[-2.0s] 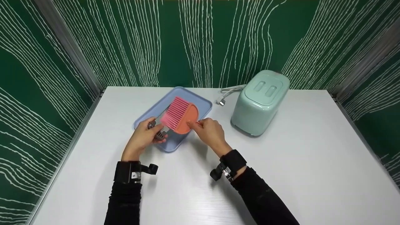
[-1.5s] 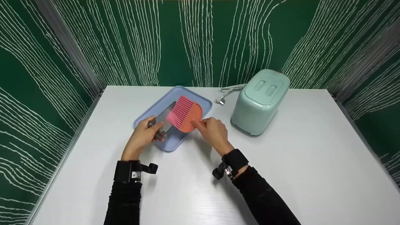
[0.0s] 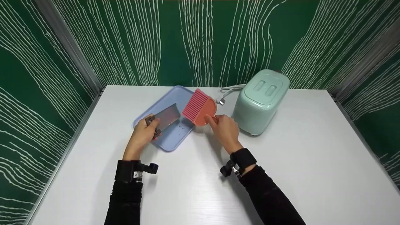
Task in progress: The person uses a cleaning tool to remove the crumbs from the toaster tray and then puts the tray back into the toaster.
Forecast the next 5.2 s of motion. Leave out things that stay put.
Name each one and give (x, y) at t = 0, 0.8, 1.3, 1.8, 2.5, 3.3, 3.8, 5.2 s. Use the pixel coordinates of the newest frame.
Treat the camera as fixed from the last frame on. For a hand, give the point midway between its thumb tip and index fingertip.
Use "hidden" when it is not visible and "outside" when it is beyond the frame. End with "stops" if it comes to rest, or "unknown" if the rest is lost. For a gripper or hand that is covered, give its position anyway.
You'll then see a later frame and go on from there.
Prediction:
pink and orange hand brush: (201, 109) (188, 110) (192, 110) (199, 111) (198, 111) (185, 120) (193, 117) (204, 110)
right hand: (219, 121) (208, 121) (211, 122) (217, 122) (217, 124) (206, 132) (212, 129) (221, 123)

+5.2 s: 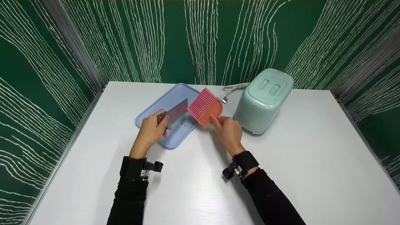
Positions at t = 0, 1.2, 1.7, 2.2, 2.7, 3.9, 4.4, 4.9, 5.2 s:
pink and orange hand brush: (207, 108) (189, 134) (182, 138) (187, 131) (191, 125) (195, 123) (195, 124) (191, 125) (195, 123)
right hand: (224, 121) (213, 141) (206, 143) (211, 138) (214, 134) stops

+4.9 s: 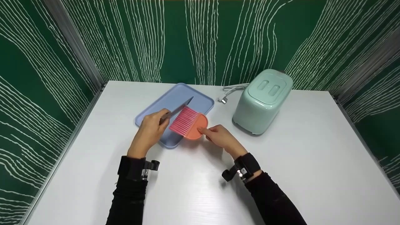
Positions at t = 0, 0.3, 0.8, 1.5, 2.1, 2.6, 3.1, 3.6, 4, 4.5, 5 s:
pink and orange hand brush: (191, 124) (194, 123) (195, 122) (191, 119) (197, 117) (197, 123) (189, 128) (197, 123) (200, 121) (202, 122) (208, 124)
right hand: (213, 133) (216, 132) (216, 132) (213, 130) (217, 129) (217, 133) (213, 136) (218, 132) (221, 131) (223, 132) (230, 134)

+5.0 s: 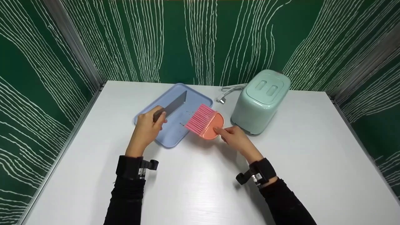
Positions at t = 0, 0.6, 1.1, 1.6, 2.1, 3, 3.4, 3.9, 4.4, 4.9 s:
pink and orange hand brush: (207, 123) (227, 131) (234, 139) (225, 148) (218, 151) (216, 154) (216, 154) (224, 158) stops
metal toaster crumb tray: (174, 105) (174, 105) (177, 106) (180, 107) (182, 108) (188, 110) (191, 112) (198, 117) (208, 124) (216, 131)
left hand: (174, 113) (174, 114) (177, 114) (181, 115) (183, 115) (187, 118) (188, 120) (197, 120) (207, 124) (214, 133)
right hand: (229, 134) (249, 140) (256, 148) (247, 156) (240, 158) (236, 157) (238, 156) (247, 147) (261, 130) (272, 111)

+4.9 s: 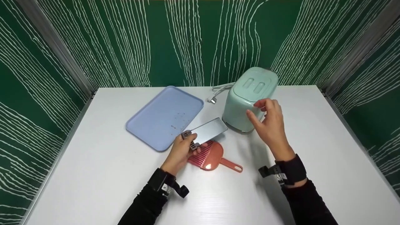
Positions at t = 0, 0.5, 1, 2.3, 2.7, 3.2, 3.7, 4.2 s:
metal toaster crumb tray: (207, 132) (211, 136) (218, 137) (222, 135) (222, 136) stops
left hand: (205, 133) (209, 138) (213, 137) (222, 137) (222, 137) (223, 139) (226, 139) (225, 143)

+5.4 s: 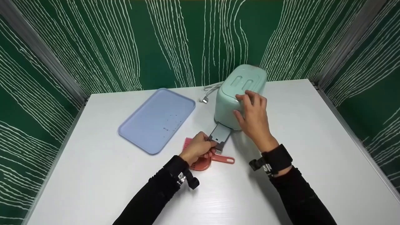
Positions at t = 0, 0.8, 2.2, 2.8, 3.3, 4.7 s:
metal toaster crumb tray: (219, 136) (221, 133) (224, 130) stops
left hand: (221, 141) (225, 138) (228, 129) stops

